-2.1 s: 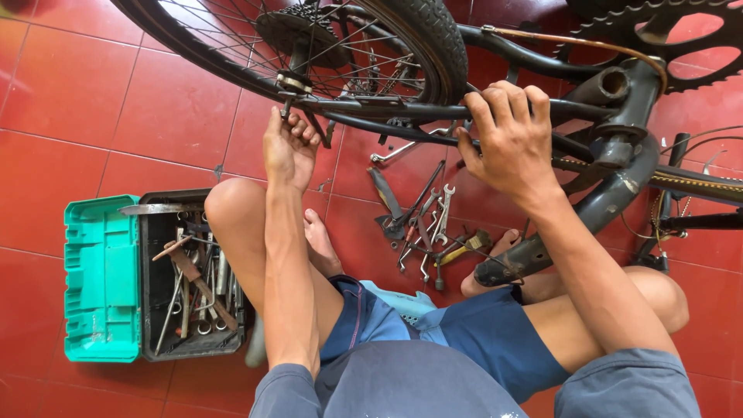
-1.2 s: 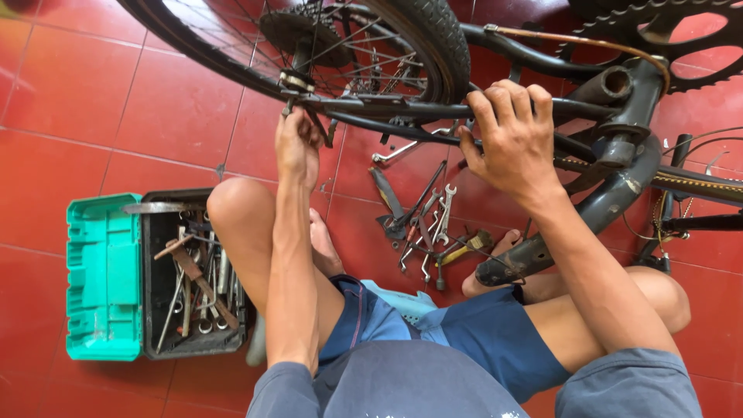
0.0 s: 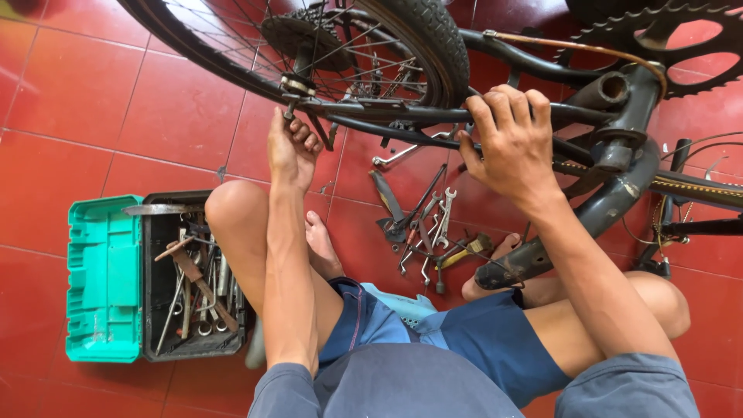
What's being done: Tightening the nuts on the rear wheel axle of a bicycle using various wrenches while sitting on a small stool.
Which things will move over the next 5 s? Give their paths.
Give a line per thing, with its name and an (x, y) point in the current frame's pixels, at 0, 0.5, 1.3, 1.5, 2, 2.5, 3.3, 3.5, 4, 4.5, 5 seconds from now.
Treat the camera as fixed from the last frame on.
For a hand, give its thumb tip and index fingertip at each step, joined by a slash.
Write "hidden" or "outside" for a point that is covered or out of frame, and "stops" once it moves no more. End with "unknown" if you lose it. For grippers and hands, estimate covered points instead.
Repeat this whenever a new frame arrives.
left hand: (274, 110)/(293, 130) (274, 109)/(295, 125) (279, 108)/(292, 120) (276, 110)/(295, 122) (268, 99)/(292, 111) (296, 113)/(309, 132) (304, 98)/(310, 129) (291, 98)/(311, 123) (305, 110)/(284, 118) (289, 104)/(302, 116) (301, 107)/(285, 115)

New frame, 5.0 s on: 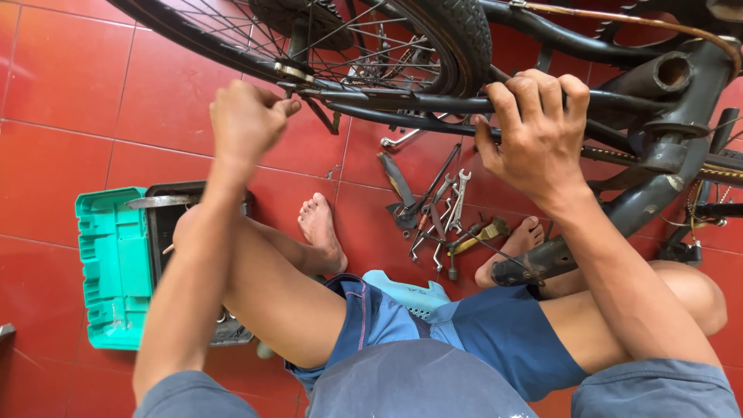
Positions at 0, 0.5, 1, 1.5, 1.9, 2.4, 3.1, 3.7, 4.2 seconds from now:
left hand: (299, 98)/(282, 107) (286, 92)/(305, 115) (292, 100)/(275, 120) (287, 93)/(308, 111) (291, 92)/(296, 118) (295, 92)/(299, 106) (287, 101)/(279, 129) (298, 102)/(304, 115) (298, 103)/(293, 122)

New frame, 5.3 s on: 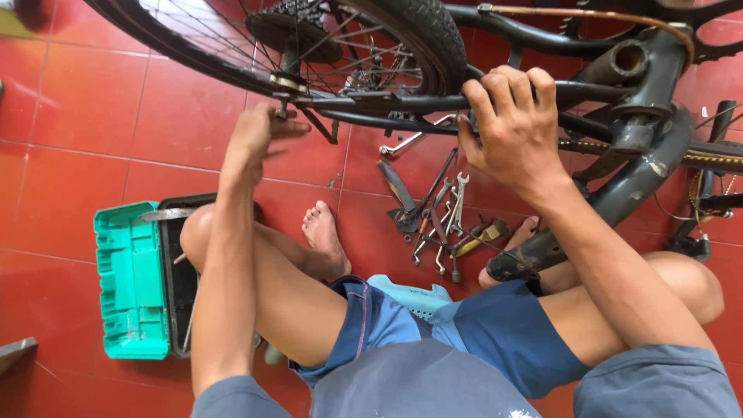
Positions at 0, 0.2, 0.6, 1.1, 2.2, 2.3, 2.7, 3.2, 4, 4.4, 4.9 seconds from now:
left hand: (268, 107)/(300, 116) (276, 108)/(290, 127) (282, 113)/(289, 126) (269, 110)/(290, 128) (278, 110)/(296, 127) (283, 114)/(284, 128) (274, 109)/(288, 131) (286, 114)/(286, 128) (288, 114)/(286, 119) (270, 109)/(287, 130) (264, 114)/(299, 126)

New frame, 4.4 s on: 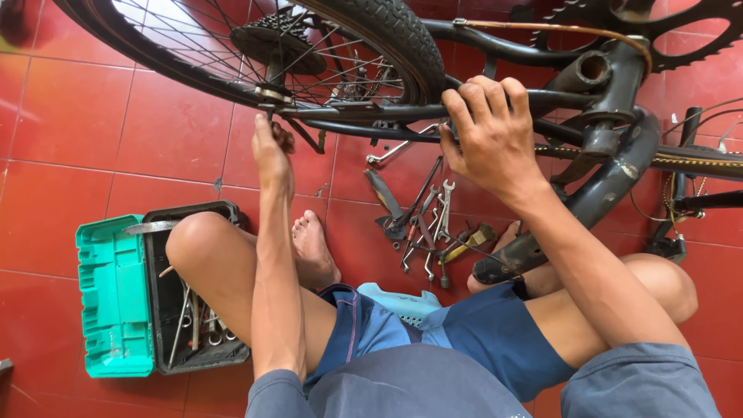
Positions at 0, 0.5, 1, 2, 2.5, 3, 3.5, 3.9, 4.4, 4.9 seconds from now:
small metal axle nut: (268, 122) (269, 124) (270, 121) (271, 116) (263, 114) (265, 119) (262, 119) (263, 118) (263, 122) (249, 121)
silver combination wrench: (424, 207) (424, 207) (424, 207) (423, 205) (418, 201) (282, 136) (275, 136) (282, 134) (267, 134) (257, 124)
left hand: (257, 116)/(274, 137) (251, 121)/(287, 133) (263, 123)/(277, 125) (263, 123)/(276, 122) (255, 124)/(244, 105) (251, 129)/(260, 115) (250, 122)/(262, 112) (257, 126)/(263, 115) stops
right hand: (446, 120)/(449, 95) (448, 118)/(449, 95) (415, 128)/(429, 95) (418, 205)/(428, 209) (416, 203)/(421, 205) (292, 144)/(282, 130) (286, 140)/(279, 130) (295, 142)/(290, 133) (268, 133)/(277, 129) (259, 122)/(264, 119)

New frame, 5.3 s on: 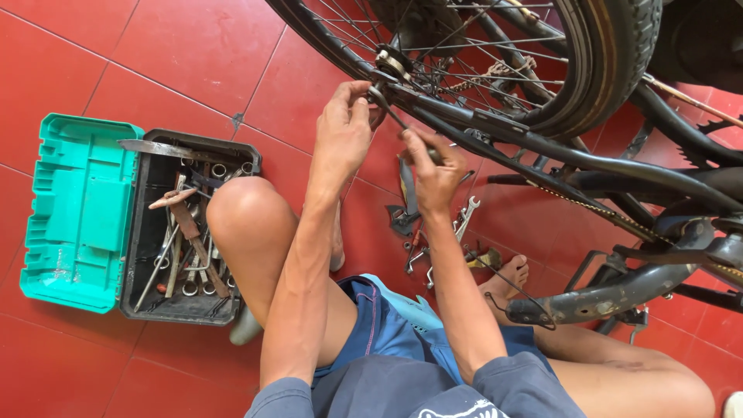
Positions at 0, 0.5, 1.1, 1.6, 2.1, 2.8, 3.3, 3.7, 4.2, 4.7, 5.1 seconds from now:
silver combination wrench: (404, 127) (379, 121) (373, 128) (410, 125) (403, 125) (405, 120) (376, 123) (377, 135) (410, 139) (411, 121) (406, 121)
right hand: (406, 132)/(410, 126) (349, 133)/(349, 129) (365, 149)/(355, 140) (419, 142)/(414, 126) (415, 140)/(410, 126) (413, 130)/(413, 127) (356, 144)/(359, 148) (375, 157)/(375, 159) (423, 156)/(415, 138) (433, 143)/(420, 118) (426, 147)/(412, 118)

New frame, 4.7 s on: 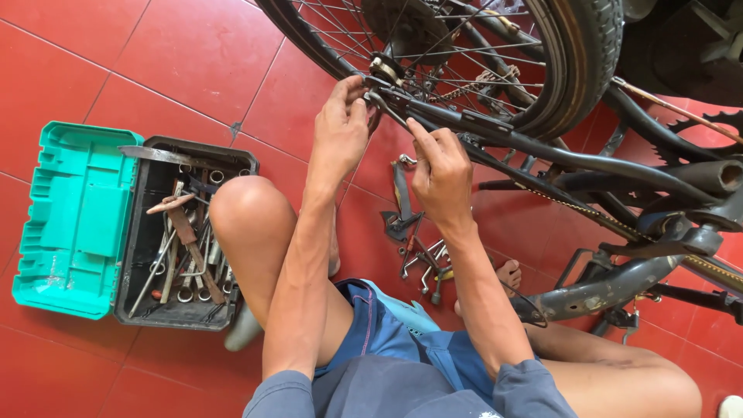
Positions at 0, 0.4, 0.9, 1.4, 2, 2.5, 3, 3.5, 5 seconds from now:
silver combination wrench: (402, 122) (397, 122) (370, 127) (384, 126) (404, 126) (389, 130) (393, 142) (398, 155) hidden
right hand: (423, 143)/(410, 119) (417, 147)/(403, 120) (362, 140)/(360, 142) (346, 166)/(339, 158) (413, 140)/(402, 118) (393, 146)/(389, 138) (350, 125)/(343, 124) (402, 168)/(391, 146) (347, 148)/(349, 137)

